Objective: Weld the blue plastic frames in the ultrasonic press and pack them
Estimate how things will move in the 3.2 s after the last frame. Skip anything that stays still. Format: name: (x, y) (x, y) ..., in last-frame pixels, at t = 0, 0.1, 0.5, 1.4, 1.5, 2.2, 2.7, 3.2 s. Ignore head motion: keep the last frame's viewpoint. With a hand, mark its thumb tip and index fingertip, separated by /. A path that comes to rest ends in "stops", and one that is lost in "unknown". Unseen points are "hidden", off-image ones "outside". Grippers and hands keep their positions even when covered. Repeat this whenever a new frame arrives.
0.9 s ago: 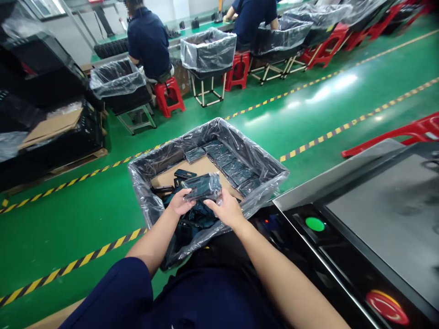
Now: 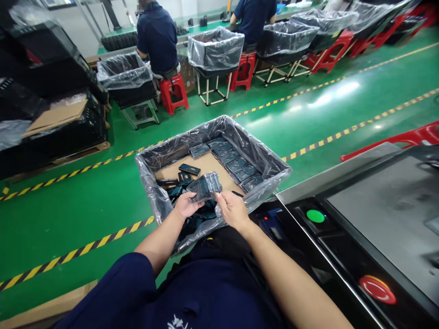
clear plastic bag of blue frames: (204, 187) (207, 188) (209, 194) (207, 194) (205, 195) (203, 200) (202, 203) (208, 193)
left hand: (196, 194)/(200, 190) (196, 194)/(201, 190) (198, 181)/(201, 178) (199, 183)/(199, 186) (197, 181)/(198, 184) (198, 185)/(199, 187) (200, 186)/(204, 181) (201, 181)/(205, 185)
right hand: (217, 193)/(220, 205) (217, 194)/(219, 205) (215, 193)/(220, 200) (215, 190)/(220, 196) (215, 190)/(220, 196) (215, 191)/(220, 198) stops

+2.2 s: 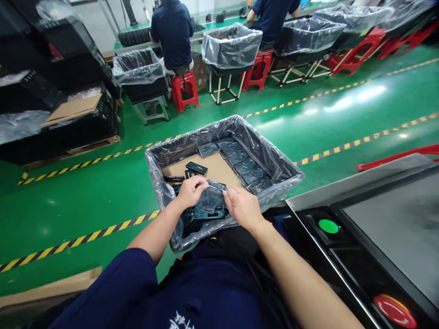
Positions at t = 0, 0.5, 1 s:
clear plastic bag of blue frames: (210, 199) (209, 203) (216, 193)

